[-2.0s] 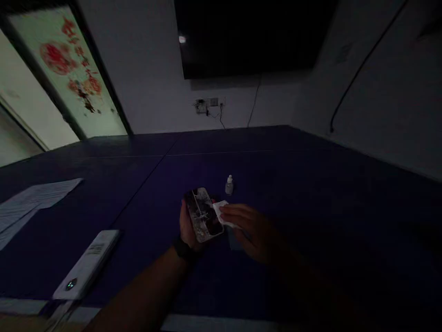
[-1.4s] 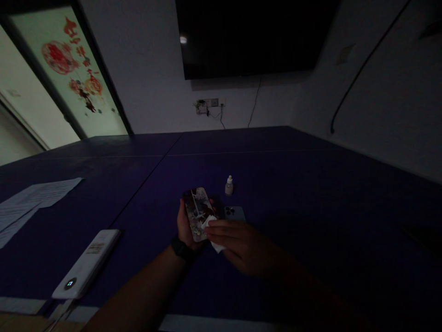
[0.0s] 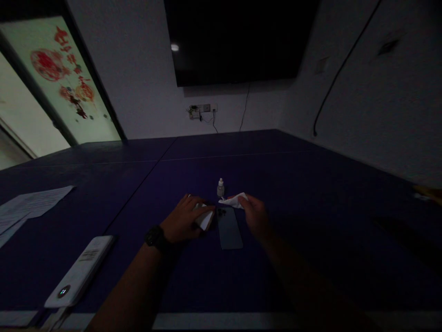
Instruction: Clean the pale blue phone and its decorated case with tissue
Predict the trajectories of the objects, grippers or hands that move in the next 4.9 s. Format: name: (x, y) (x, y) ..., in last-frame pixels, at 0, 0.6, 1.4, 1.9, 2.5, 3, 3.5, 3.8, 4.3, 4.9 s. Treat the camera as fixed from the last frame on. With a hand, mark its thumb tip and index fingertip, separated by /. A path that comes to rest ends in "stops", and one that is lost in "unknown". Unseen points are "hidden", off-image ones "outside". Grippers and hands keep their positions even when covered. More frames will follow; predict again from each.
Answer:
decorated phone case with white interior: (205, 219) (198, 218) (194, 216) stops
pale blue phone: (229, 228) (229, 228) (229, 228) (232, 218) (206, 222) (214, 227) (217, 229) (219, 232) stops
white tissue: (233, 201) (233, 201) (238, 196) (243, 193) (241, 193) (237, 194) (225, 199) (217, 202) (222, 204) (226, 205)
left hand: (198, 231)/(213, 207) (192, 238)/(215, 220) (253, 227)/(231, 228) (243, 219)/(234, 220) (195, 203)/(215, 202) (202, 205)/(222, 209) (205, 207)/(226, 212) (208, 209)/(226, 215) (207, 209)/(227, 215) (210, 211)/(232, 221)
right hand: (237, 196)/(228, 201) (236, 197)/(229, 202) (241, 194)/(237, 199) (247, 190)/(240, 192) (247, 190)/(241, 191) (242, 192)/(235, 192) unknown

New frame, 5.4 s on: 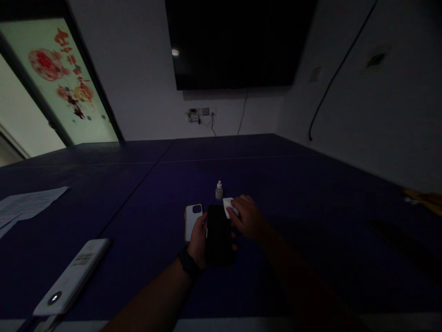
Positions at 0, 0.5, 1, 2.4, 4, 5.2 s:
pale blue phone: (219, 236) (215, 234) (211, 231) (212, 233) (213, 231) (209, 226)
white tissue: (230, 207) (213, 212) (208, 215) (211, 214) (209, 224) (216, 218)
left hand: (208, 212)/(231, 224) (205, 210)/(219, 208) (201, 209)/(213, 209) (201, 209)/(214, 211) (201, 210)/(212, 209) (197, 207)/(213, 210)
right hand: (227, 210)/(226, 214) (220, 222)/(207, 214) (217, 240)/(204, 221) (215, 242)/(203, 218) (212, 240)/(201, 224) (216, 236)/(208, 228)

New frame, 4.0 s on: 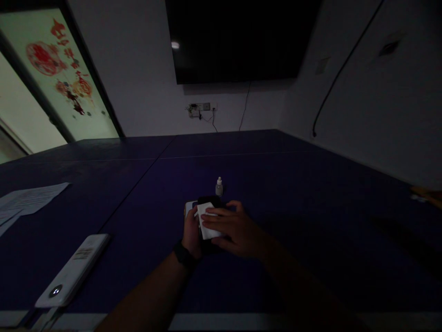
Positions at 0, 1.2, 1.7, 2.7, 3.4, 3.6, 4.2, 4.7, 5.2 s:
pale blue phone: (212, 227) (208, 222) (204, 220) (202, 216) (201, 214) (201, 218) (208, 223) (211, 225) (213, 227)
white tissue: (208, 220) (215, 214) (210, 227) (210, 230) (201, 232) (210, 223) (216, 222) (204, 216) (218, 209)
left hand: (201, 206)/(211, 205) (196, 203)/(212, 206) (192, 202)/(211, 204) (189, 201)/(208, 203) (190, 202)/(208, 203) (190, 201)/(207, 202) (199, 204)/(214, 208) (201, 204)/(214, 207) (204, 205)/(218, 206)
right hand: (211, 236)/(199, 220) (214, 232)/(207, 224) (215, 240)/(207, 235) (208, 256)/(200, 241) (208, 258)/(197, 237) (210, 247)/(202, 237) (213, 251)/(206, 236) (211, 246)/(203, 221) (213, 233)/(207, 216)

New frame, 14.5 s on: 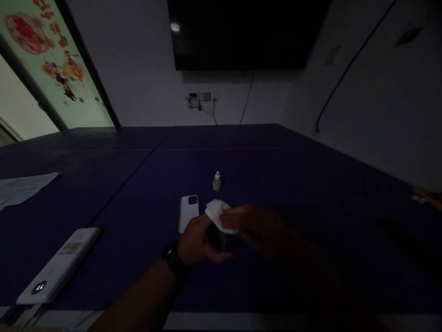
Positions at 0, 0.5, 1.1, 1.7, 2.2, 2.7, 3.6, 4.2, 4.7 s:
pale blue phone: (222, 237) (224, 229) (207, 225) (208, 236) (206, 231) (209, 227) (209, 235) (201, 223) (202, 243)
white tissue: (220, 215) (222, 239) (244, 190) (211, 211) (205, 231) (208, 231) (210, 208) (198, 216) (206, 215)
left hand: (233, 260)/(229, 214) (230, 253)/(231, 213) (200, 201)/(221, 209) (201, 204)/(214, 207) (197, 203)/(211, 206) (198, 203)/(213, 205) (198, 203)/(214, 205) (187, 201)/(201, 210) (198, 204)/(215, 213)
right hand: (239, 234)/(221, 231) (244, 256)/(225, 258) (251, 186)/(243, 185) (224, 234)/(209, 226) (223, 247)/(204, 240) (224, 243)/(205, 236) (223, 228)/(206, 218) (210, 237)/(196, 225) (221, 223)/(207, 213)

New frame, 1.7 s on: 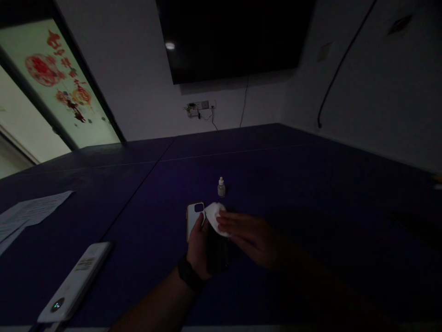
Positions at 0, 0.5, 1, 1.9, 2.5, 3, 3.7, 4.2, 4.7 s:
pale blue phone: (217, 243) (214, 239) (216, 235) (217, 243) (208, 231) (210, 252) (220, 253) (226, 254) (224, 255)
white tissue: (217, 219) (212, 239) (215, 239) (216, 215) (204, 224) (212, 223) (210, 215) (212, 222) (210, 216)
left hand: (206, 211)/(220, 214) (203, 211)/(217, 213) (204, 210)/(219, 211) (204, 210)/(220, 211) (193, 209)/(207, 218) (204, 212)/(221, 220) unknown
right hand: (232, 241)/(216, 233) (232, 254)/(212, 249) (232, 250)/(212, 244) (230, 234)/(212, 225) (218, 245)/(203, 233) (227, 229)/(212, 221) (224, 232)/(209, 225) (222, 237)/(208, 233) (223, 234)/(210, 231)

